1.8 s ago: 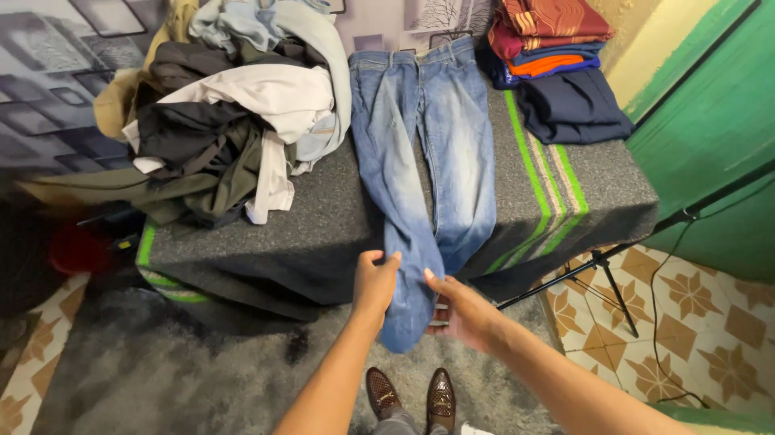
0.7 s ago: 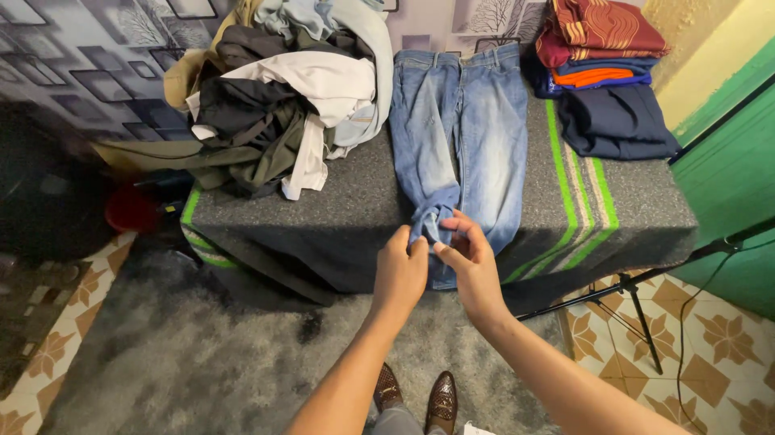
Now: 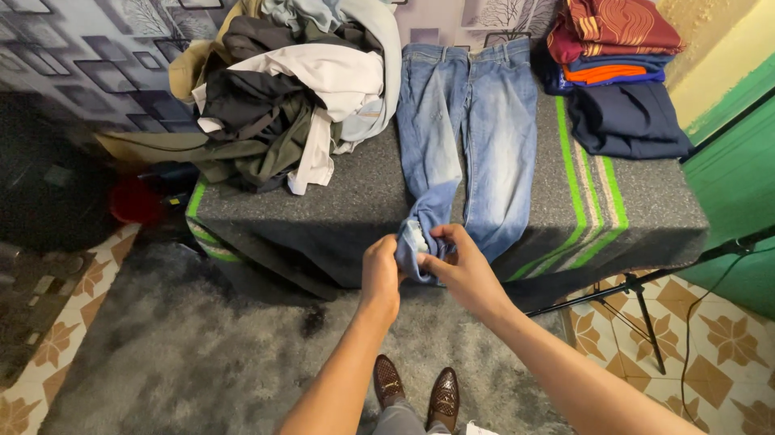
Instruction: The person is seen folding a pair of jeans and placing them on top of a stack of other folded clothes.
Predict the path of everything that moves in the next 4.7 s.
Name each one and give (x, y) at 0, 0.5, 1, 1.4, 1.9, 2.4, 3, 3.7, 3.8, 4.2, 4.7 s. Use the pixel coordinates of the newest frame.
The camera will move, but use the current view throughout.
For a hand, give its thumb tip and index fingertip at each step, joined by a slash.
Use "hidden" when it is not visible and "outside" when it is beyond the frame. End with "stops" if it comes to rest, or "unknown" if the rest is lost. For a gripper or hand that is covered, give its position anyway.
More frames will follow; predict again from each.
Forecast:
faded blue jeans: (466, 160) (464, 159) (465, 159) (461, 156) (456, 157) (465, 161) (465, 166) (443, 173) (444, 172) (441, 160) (443, 108)
left hand: (393, 239)/(399, 250) (388, 237)/(392, 229) (428, 242)/(431, 233) (398, 234)/(403, 236) (441, 236)/(423, 238) (415, 273)/(423, 242) (419, 302)/(433, 302) (385, 337)/(394, 338) (391, 341)/(403, 343) (408, 301)/(418, 312) (387, 159)/(403, 173)
right hand: (421, 257)/(431, 241) (469, 239)/(465, 234) (456, 243)/(489, 216) (422, 263)/(438, 226) (479, 211)/(479, 200) (507, 282)/(486, 246) (491, 303)/(489, 313) (412, 290)/(418, 274) (401, 266)/(416, 251) (416, 238)/(411, 233) (462, 136)/(443, 143)

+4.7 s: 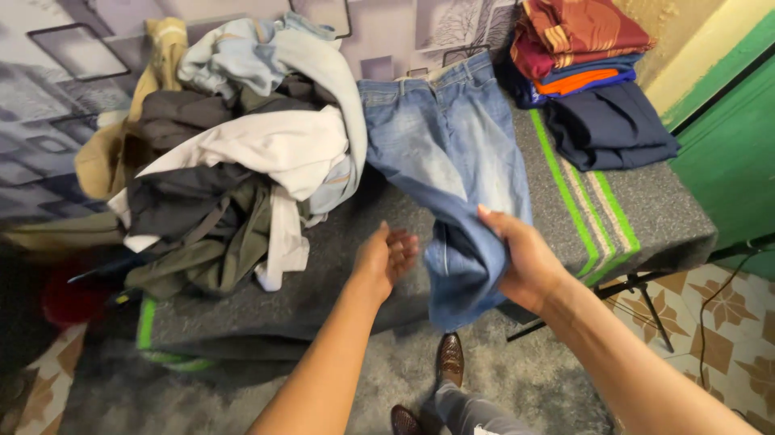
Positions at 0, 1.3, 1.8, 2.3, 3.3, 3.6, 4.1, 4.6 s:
faded blue jeans: (454, 181) (459, 216) (447, 205) (434, 175) (491, 208) (507, 215) (489, 223) (487, 213)
left hand: (384, 225)/(404, 236) (388, 143)/(360, 119) (372, 99)/(364, 92) (387, 56)/(384, 58) (421, 165)/(430, 181) (405, 156)/(434, 169) (418, 161)/(425, 165) (453, 190)/(447, 191)

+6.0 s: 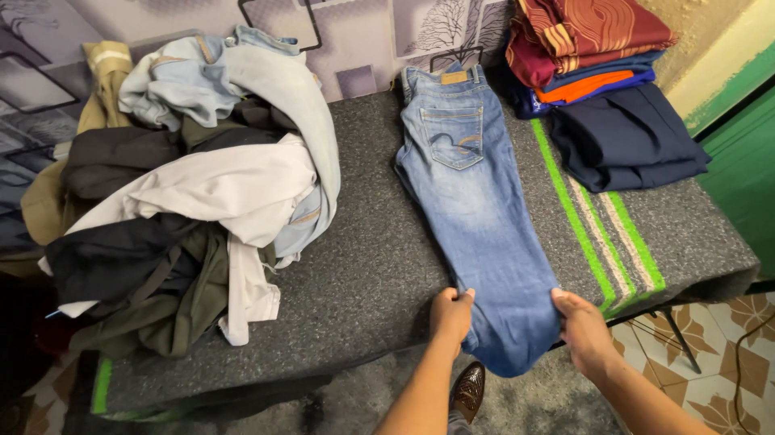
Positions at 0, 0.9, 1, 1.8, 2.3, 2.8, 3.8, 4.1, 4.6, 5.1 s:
faded blue jeans: (478, 217) (485, 224) (485, 224) (482, 221) (487, 229) (491, 222) (486, 196) (481, 190) (477, 161) (463, 150)
left hand: (473, 290)/(471, 301) (470, 302)/(457, 295) (464, 295)/(458, 293) (482, 321)/(476, 323) (477, 344)/(472, 342) (436, 238)/(438, 244) (403, 170)/(403, 173) (402, 168)/(405, 174) (397, 168)/(408, 180) (391, 155)/(390, 176)
right hand: (554, 293)/(541, 302) (547, 280)/(557, 278) (549, 275)/(558, 273) (549, 326)/(555, 332) (568, 336)/(566, 336) (566, 233)/(560, 233) (521, 141)/(528, 151) (504, 115)/(519, 112) (484, 66)/(489, 69) (475, 61)/(474, 72)

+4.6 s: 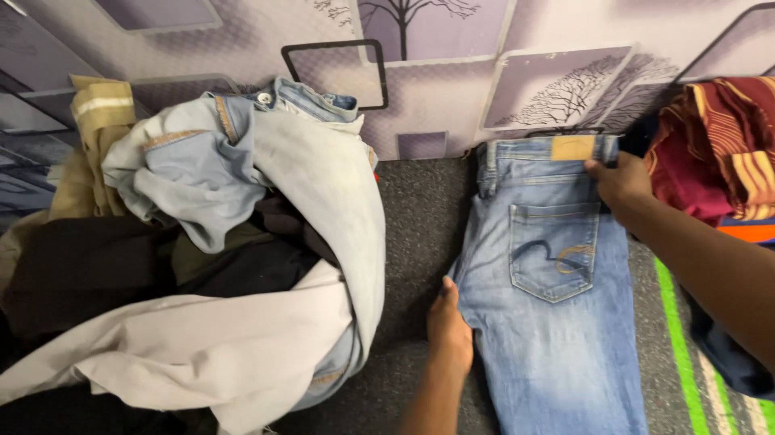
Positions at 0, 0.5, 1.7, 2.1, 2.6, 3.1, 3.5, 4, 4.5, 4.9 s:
faded blue jeans: (555, 296) (545, 287) (526, 281) (532, 289) (533, 287) (575, 229) (537, 260) (513, 272) stops
left hand: (447, 280)/(456, 284) (446, 278)/(437, 294) (437, 262)/(428, 275) (461, 254)/(431, 251) (475, 243)/(442, 221) (472, 189)/(451, 184) (451, 221)/(432, 195) (494, 325)/(487, 288) (507, 387)/(493, 361) outside
right hand: (582, 165)/(586, 166) (569, 151)/(563, 160) (471, 223)/(490, 190) (556, 189)/(565, 190) (540, 189)/(546, 187) (637, 65)/(645, 37) (592, 156)/(626, 140) (514, 349)/(528, 312) (526, 400)/(535, 359) outside

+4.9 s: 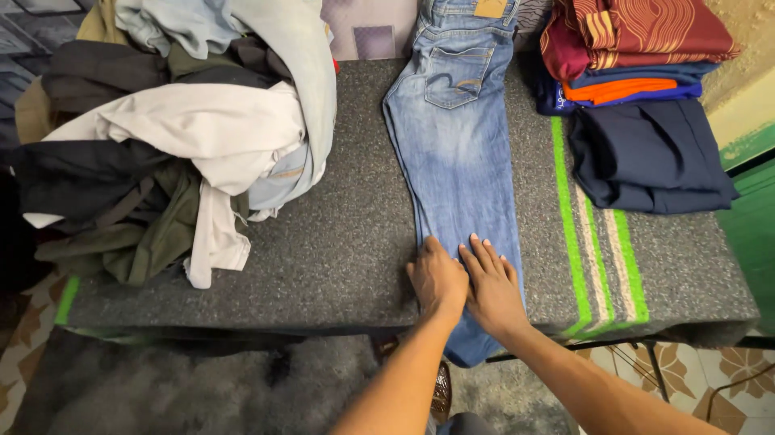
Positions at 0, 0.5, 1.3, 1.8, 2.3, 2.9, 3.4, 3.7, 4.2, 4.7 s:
faded blue jeans: (458, 175) (465, 178) (470, 177) (477, 205) (481, 213) (481, 212) (482, 212) (484, 215) (484, 215) (478, 192)
left hand: (452, 257)/(435, 245) (448, 292)/(423, 290) (451, 322)/(418, 320) (458, 377)/(454, 371) outside/(439, 413) outside outside outside outside (483, 429)/(514, 419)
right hand: (463, 280)/(466, 245) (518, 292)/(531, 294) (504, 322)/(505, 316) (521, 371)/(512, 360) outside outside/(523, 434) outside outside (469, 420)/(440, 400) (486, 363)/(468, 368)

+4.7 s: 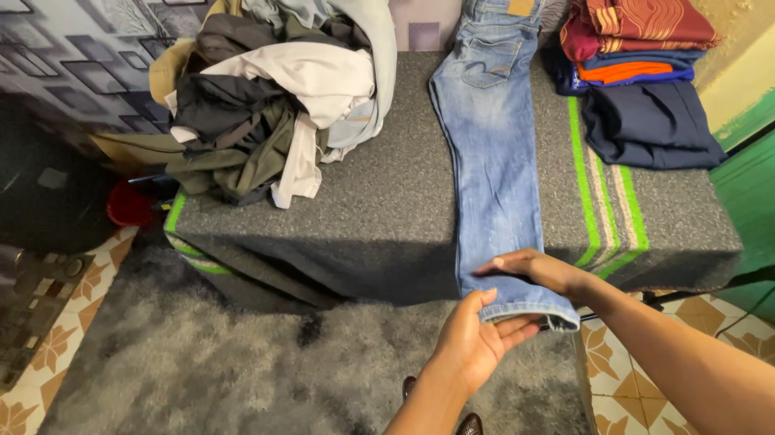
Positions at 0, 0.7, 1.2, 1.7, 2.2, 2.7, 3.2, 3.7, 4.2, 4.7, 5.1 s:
faded blue jeans: (494, 169) (488, 147) (489, 146) (487, 148) (488, 145) (482, 142) (486, 124) (483, 110) (476, 114) (477, 114) (482, 104)
left hand: (490, 292)/(515, 294) (464, 175)/(488, 198) (466, 245)/(453, 257) (463, 259)/(454, 274) (473, 250)/(459, 273) (470, 246)/(469, 256) (460, 186)/(478, 194) (460, 163)/(443, 173) (461, 167)/(447, 179) (449, 173)/(441, 185) (463, 136)/(448, 123)
right hand: (495, 262)/(480, 274) (545, 222)/(521, 237) (529, 257)/(524, 263) (532, 248)/(532, 269) (480, 227)/(483, 192) (478, 229)/(466, 202) (490, 209)/(473, 210) (534, 146)/(506, 175) (504, 175)/(499, 177) (507, 172)/(513, 196) (506, 130)/(518, 130)

